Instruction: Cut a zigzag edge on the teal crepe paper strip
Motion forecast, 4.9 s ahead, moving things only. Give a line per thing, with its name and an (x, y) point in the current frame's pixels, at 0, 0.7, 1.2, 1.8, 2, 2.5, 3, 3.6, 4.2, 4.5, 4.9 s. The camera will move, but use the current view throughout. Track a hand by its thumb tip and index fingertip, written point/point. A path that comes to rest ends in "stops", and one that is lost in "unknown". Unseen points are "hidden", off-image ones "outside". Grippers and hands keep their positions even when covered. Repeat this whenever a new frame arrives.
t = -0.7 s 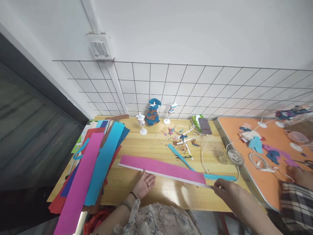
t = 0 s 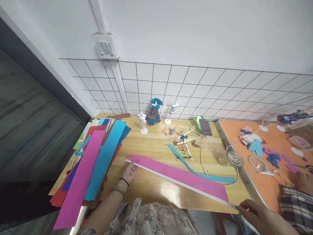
pink crepe paper strip with white taped edge: (175, 176) (163, 179) (157, 175) (155, 176) (153, 179) (153, 177) (155, 176) (154, 174) (153, 174) (153, 169) (148, 168)
right hand: (236, 204)/(240, 214) (220, 191)/(221, 196) (207, 179)/(203, 176) (204, 181)/(200, 177) (200, 182)/(196, 181) (201, 183)/(197, 180) (202, 181)/(198, 178) (200, 176)/(198, 173) (198, 173)/(196, 171) (197, 162)/(194, 160) (189, 156)/(186, 154)

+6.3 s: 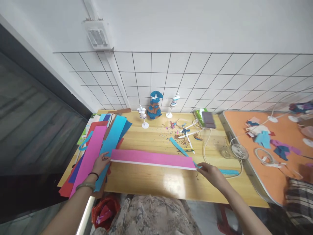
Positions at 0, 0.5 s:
left hand: (112, 158)/(110, 152) (114, 162)/(114, 158)
right hand: (198, 168)/(197, 168) (193, 175)/(194, 173)

